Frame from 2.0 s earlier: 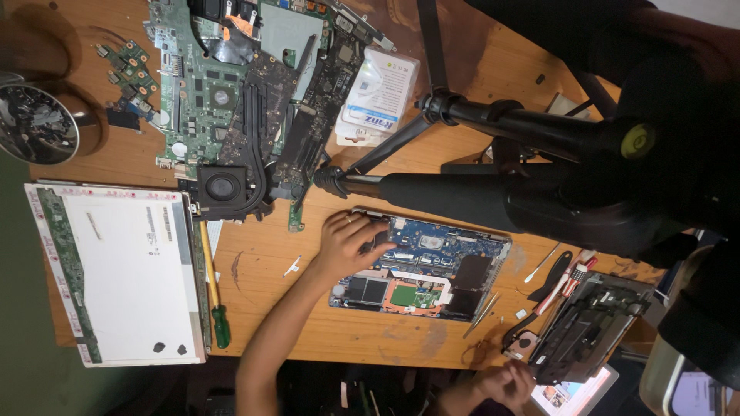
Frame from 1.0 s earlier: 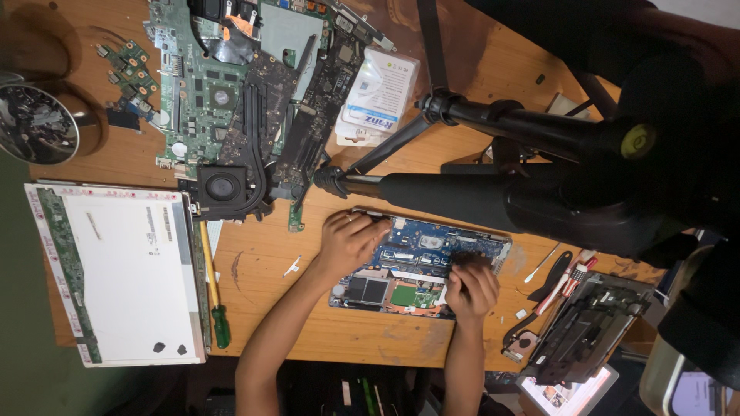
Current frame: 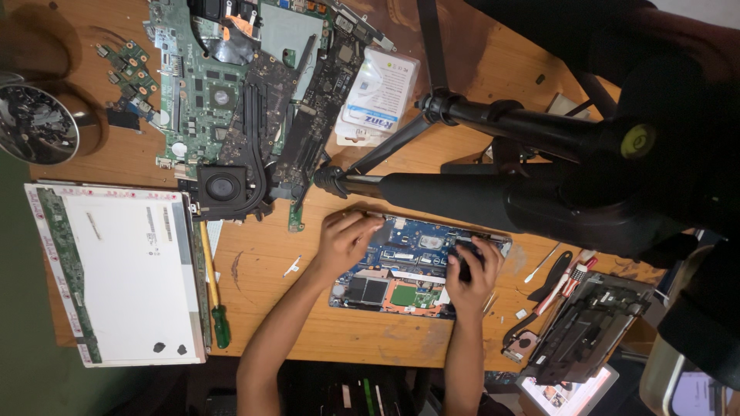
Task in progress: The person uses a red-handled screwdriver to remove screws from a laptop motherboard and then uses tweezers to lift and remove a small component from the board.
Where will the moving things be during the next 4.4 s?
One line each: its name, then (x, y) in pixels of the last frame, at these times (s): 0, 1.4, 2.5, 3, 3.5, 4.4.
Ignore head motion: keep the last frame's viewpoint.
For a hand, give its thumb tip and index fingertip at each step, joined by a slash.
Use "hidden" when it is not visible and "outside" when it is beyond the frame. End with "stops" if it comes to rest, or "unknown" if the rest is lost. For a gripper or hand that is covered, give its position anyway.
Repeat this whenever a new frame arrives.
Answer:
precision screwdriver with white cap: (571, 275) (571, 275) (571, 275) (568, 279) (588, 368) (572, 295)
metal tweezers: (488, 307) (480, 317) stops
left hand: (376, 225)/(380, 221) (384, 225)/(383, 219) (383, 226)/(382, 219) (385, 227)/(379, 213) (385, 226)/(379, 211) (395, 240)/(376, 218)
right hand: (453, 256)/(459, 250) (485, 315)/(489, 316) (512, 331)/(511, 329) (547, 319)/(548, 318) (589, 364)/(575, 354) (511, 319)/(503, 313)

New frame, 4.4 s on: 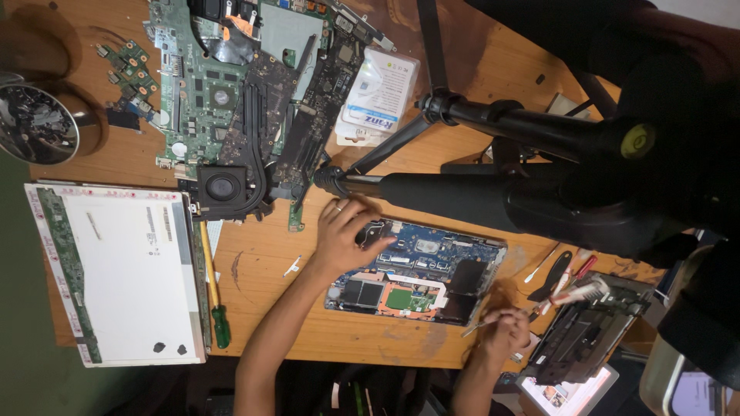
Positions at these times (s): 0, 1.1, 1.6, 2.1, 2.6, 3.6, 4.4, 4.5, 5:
precision screwdriver with white cap: (572, 295) (515, 305) (517, 305) (527, 297) (535, 292) (544, 303) (547, 300) (546, 296) (572, 307)
metal tweezers: (479, 325) (479, 325) (479, 325) (489, 318) stops
left hand: (395, 240)/(376, 218) (403, 271)/(374, 230) (497, 280)/(501, 278) (503, 275)/(500, 274) (497, 267)/(500, 267) (497, 269)/(501, 269) (498, 268)/(498, 256) (488, 268)/(492, 244) (410, 210)/(421, 207)
right hand: (511, 319)/(503, 313) (482, 256)/(478, 257) (482, 268)/(481, 261) (472, 334)/(492, 324) (529, 338)/(536, 328) (522, 298)/(531, 286) (509, 263)/(501, 266) (507, 270)/(499, 268) (522, 269)/(519, 273)

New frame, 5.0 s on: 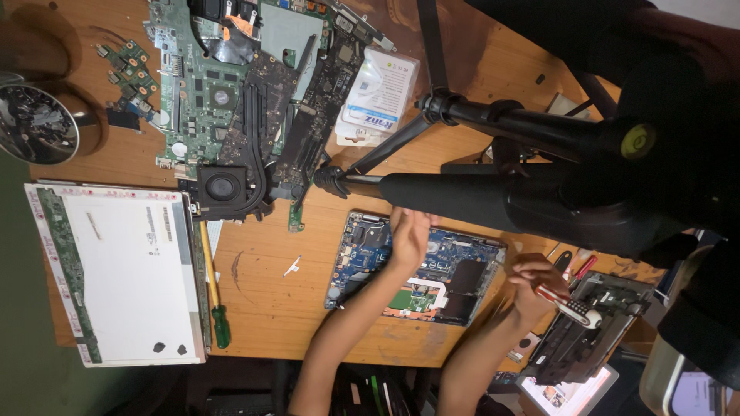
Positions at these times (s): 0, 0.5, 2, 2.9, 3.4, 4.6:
red-handled screwdriver: (583, 269) (583, 269) (583, 269) (583, 269) (596, 337) hidden
precision screwdriver with white cap: (570, 306) (590, 298) (584, 299) (565, 277) stops
left hand: (409, 210)/(419, 207) (416, 211)/(428, 215) (486, 260)/(490, 258) (485, 260)/(488, 253) stops
right hand: (520, 268)/(518, 273) (538, 269)/(537, 267) (570, 313)/(571, 316) (572, 293)/(575, 289) (587, 315)/(579, 316) (504, 304)/(494, 298)

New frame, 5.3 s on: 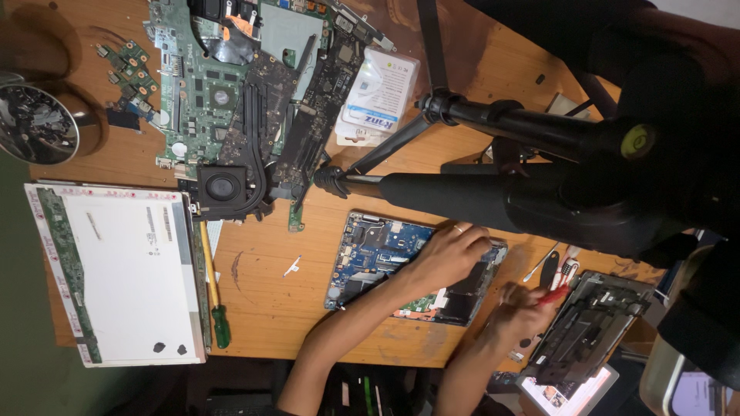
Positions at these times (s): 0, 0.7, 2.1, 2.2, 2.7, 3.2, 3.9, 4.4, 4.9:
red-handled screwdriver: (550, 297) (512, 268) (497, 268) (498, 267) (511, 270) (495, 267) (501, 268) stops
right hand: (542, 314)/(521, 303) (498, 263)/(499, 258) (487, 256)/(487, 255) (483, 260)/(494, 254) (508, 266)/(501, 258) (489, 259)/(493, 257) (482, 256)/(485, 250) (484, 256)/(501, 252) (479, 254)/(494, 247)

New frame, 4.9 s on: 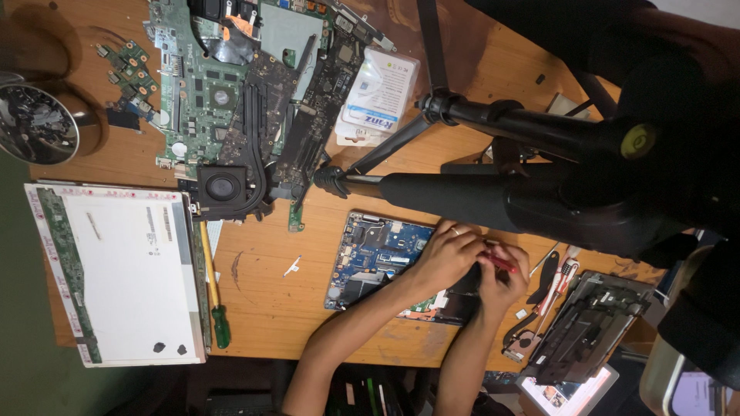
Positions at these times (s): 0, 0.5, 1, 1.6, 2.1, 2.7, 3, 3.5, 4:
red-handled screwdriver: (501, 263) (501, 262) (501, 263) (501, 266) (510, 268) (506, 266) (505, 267) (507, 271) (498, 312)
left hand: (479, 250)/(478, 248) (475, 253)/(484, 249) (480, 255)/(480, 251) (481, 255)/(481, 253) (468, 250)/(484, 245) stops
right hand: (479, 253)/(494, 246) (494, 256)/(496, 248) (495, 263)/(500, 250) (499, 267)/(498, 256) (508, 264)/(513, 256) (506, 262)/(507, 255) (502, 263)/(503, 255) (509, 269)/(509, 258) (494, 310)/(501, 303)

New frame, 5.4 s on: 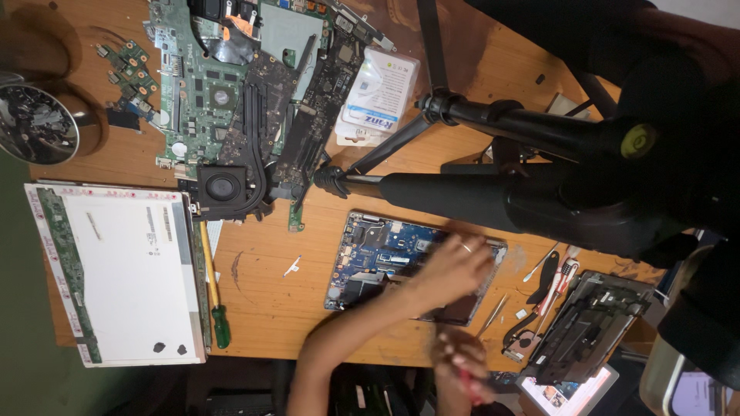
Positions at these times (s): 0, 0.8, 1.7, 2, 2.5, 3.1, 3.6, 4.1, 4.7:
red-handled screwdriver: (466, 379) (494, 268) (480, 267) (480, 265) (477, 264) (476, 268) (485, 269) stops
left hand: (473, 271)/(480, 263) (442, 247)/(459, 239) (451, 252)/(461, 251) (449, 247)/(460, 248) (448, 246)/(456, 246) (450, 247)/(454, 247) (456, 248)/(460, 245) stops
right hand: (442, 368)/(472, 377) (486, 260)/(494, 257) (474, 261)/(489, 260) (469, 254)/(478, 258) (472, 253)/(476, 253) (467, 259)/(473, 256) (477, 284)/(481, 266) (495, 248)/(499, 251) (479, 258)/(488, 258)

